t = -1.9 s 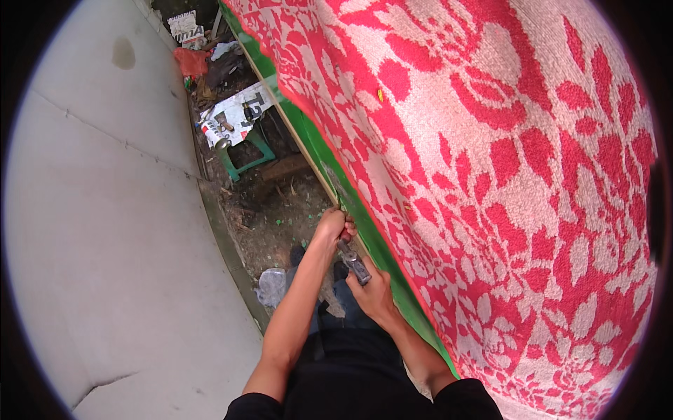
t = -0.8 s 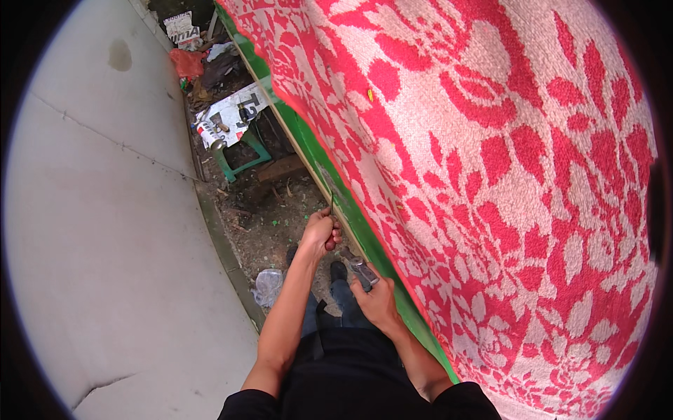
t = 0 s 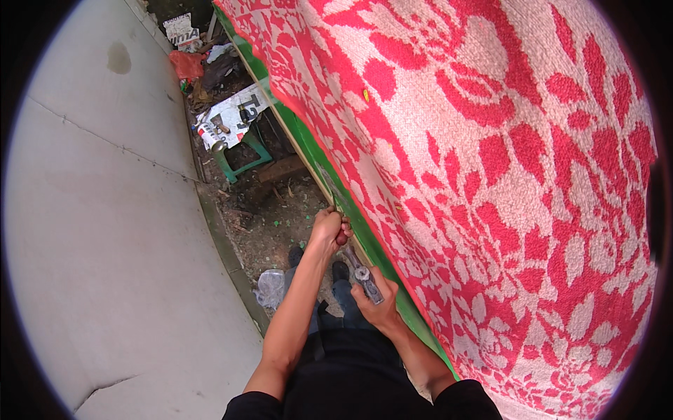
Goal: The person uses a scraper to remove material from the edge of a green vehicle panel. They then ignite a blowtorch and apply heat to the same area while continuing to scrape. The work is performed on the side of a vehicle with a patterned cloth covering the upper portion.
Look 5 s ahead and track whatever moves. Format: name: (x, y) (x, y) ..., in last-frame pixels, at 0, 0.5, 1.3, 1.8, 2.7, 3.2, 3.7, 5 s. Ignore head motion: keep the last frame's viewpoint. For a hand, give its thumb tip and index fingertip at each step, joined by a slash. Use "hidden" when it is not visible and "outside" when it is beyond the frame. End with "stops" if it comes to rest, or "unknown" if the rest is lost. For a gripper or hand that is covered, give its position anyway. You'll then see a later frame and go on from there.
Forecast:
red-handled screwdriver: (338, 217) (335, 214) (297, 226) (313, 224) (344, 219) (338, 219) (310, 225) (329, 223)
metal hammer: (365, 278) (362, 264) (367, 270) (366, 276) (367, 281) (363, 267) (369, 265) (363, 269)
left hand: (340, 218)/(343, 207) (339, 216)/(337, 203) (298, 225)/(304, 214) (314, 225)/(320, 213) (348, 214)/(347, 209) (343, 217)/(342, 209) (310, 228)/(314, 215) (331, 221)/(330, 215)

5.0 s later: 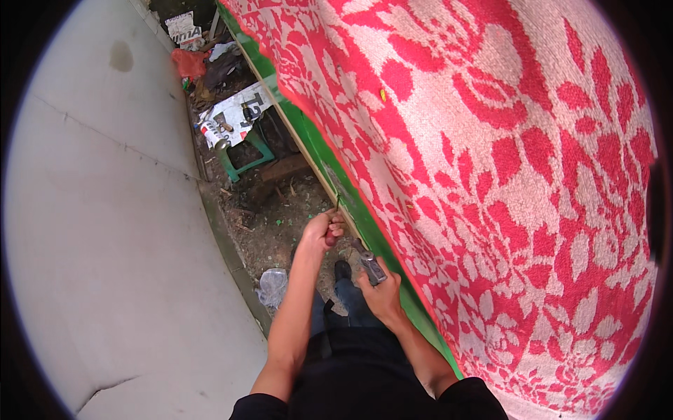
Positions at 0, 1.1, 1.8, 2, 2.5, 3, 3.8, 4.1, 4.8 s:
red-handled screwdriver: (334, 218) (325, 224) (329, 227) (336, 228) (344, 227) (350, 226) (326, 221) (316, 223) (343, 224)
metal hammer: (370, 265) (369, 270) (370, 269) (373, 269) (365, 286) (371, 276) (375, 268) (381, 269) (361, 282)
left hand: (337, 217)/(336, 211) (328, 221)/(331, 211) (329, 226)/(331, 215) (339, 228)/(338, 218) (346, 226)/(341, 214) (351, 222)/(351, 216) (328, 219)/(333, 213) (317, 223)/(325, 214) (346, 223)/(344, 212)
right hand: (361, 272)/(369, 267) (359, 278)/(365, 270) (359, 276)/(365, 267) (362, 277)/(367, 268) (357, 287)/(364, 279) (361, 284)/(370, 273) (367, 275)/(374, 271) (371, 277)/(378, 274) (355, 286)/(363, 277)

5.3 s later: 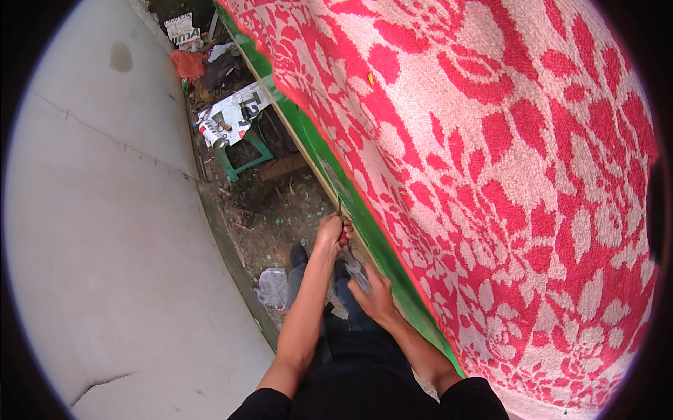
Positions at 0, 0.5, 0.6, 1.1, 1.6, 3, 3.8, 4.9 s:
red-handled screwdriver: (342, 222) (314, 218) (311, 218) (346, 222) (347, 219) (326, 229) (334, 224) (344, 214)
metal hammer: (355, 271) (369, 269) (374, 269) (360, 274) (370, 272) (375, 266) (368, 272) (361, 263)
left hand: (345, 219)/(343, 211) (312, 217)/(320, 210) (309, 217)/(318, 211) (347, 222)/(348, 213) (349, 218)/(347, 211) (329, 231)/(332, 221) (338, 224)/(339, 216) (345, 212)/(345, 207)
right hand: (349, 281)/(358, 267) (361, 277)/(368, 269) (364, 277)/(371, 271) (353, 282)/(361, 274) (358, 276)/(367, 266) (367, 276)/(372, 273) (360, 279)/(365, 273) (351, 271)/(361, 258)

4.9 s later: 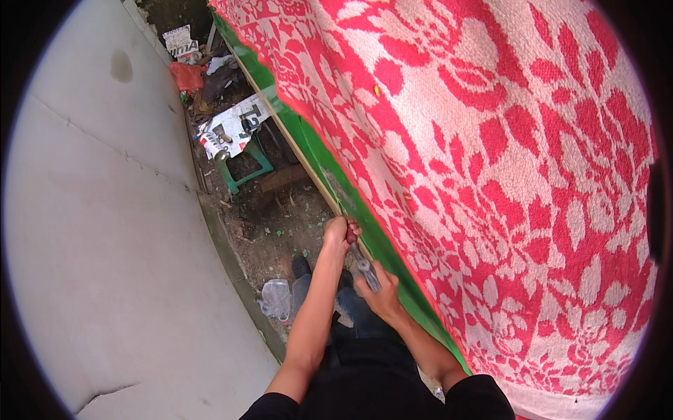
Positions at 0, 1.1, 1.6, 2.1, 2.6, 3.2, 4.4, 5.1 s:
red-handled screwdriver: (347, 223) (329, 226) (333, 220) (336, 222) (338, 222) (343, 221) (336, 216) (335, 216)
left hand: (348, 220)/(347, 216) (331, 226)/(335, 216) (338, 219)/(337, 210) (341, 219)/(339, 211) (342, 219)/(340, 211) (347, 217)/(344, 208) (339, 214)/(337, 206) unknown

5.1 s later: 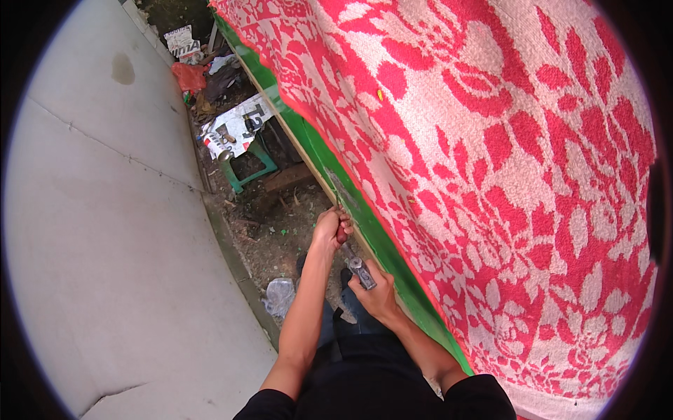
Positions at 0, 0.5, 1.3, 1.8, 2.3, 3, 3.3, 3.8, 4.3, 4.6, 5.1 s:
red-handled screwdriver: (339, 217) (338, 218) (334, 219) (331, 225) (331, 218) (328, 208) (339, 224) (342, 227) (339, 225) (337, 223) (334, 217)
metal hammer: (359, 269) (359, 270) (365, 270) (365, 270) (370, 270) (374, 271) (373, 270) (376, 267) (377, 270) (374, 269) (349, 262)
right hand: (350, 280)/(361, 270) (351, 279)/(361, 269) (356, 277)/(364, 267) (358, 276)/(364, 271) (361, 277)/(367, 270) (364, 277)/(370, 274) (363, 276)/(369, 272) (365, 273)/(371, 270) (366, 276)/(371, 272) (364, 276)/(369, 270) (345, 274)/(353, 260)

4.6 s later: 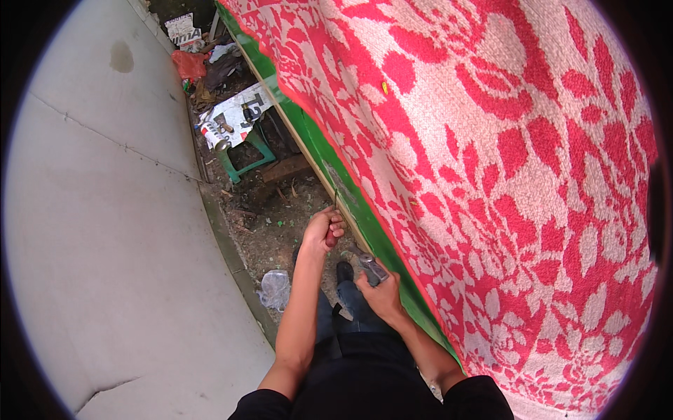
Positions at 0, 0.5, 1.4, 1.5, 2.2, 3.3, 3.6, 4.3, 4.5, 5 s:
metal hammer: (370, 268) (345, 260) (358, 263) (359, 263) (354, 262) (349, 269) (345, 262) (357, 267) (359, 267) (344, 269)
right hand: (359, 275)/(365, 269) (340, 272)/(349, 258) (346, 275)/(359, 261) (348, 274)/(361, 261) (348, 272)/(357, 263) (342, 279)/(352, 266) (342, 276)/(352, 261) (349, 278)/(359, 265) (350, 278)/(360, 266) (349, 279)/(353, 262)

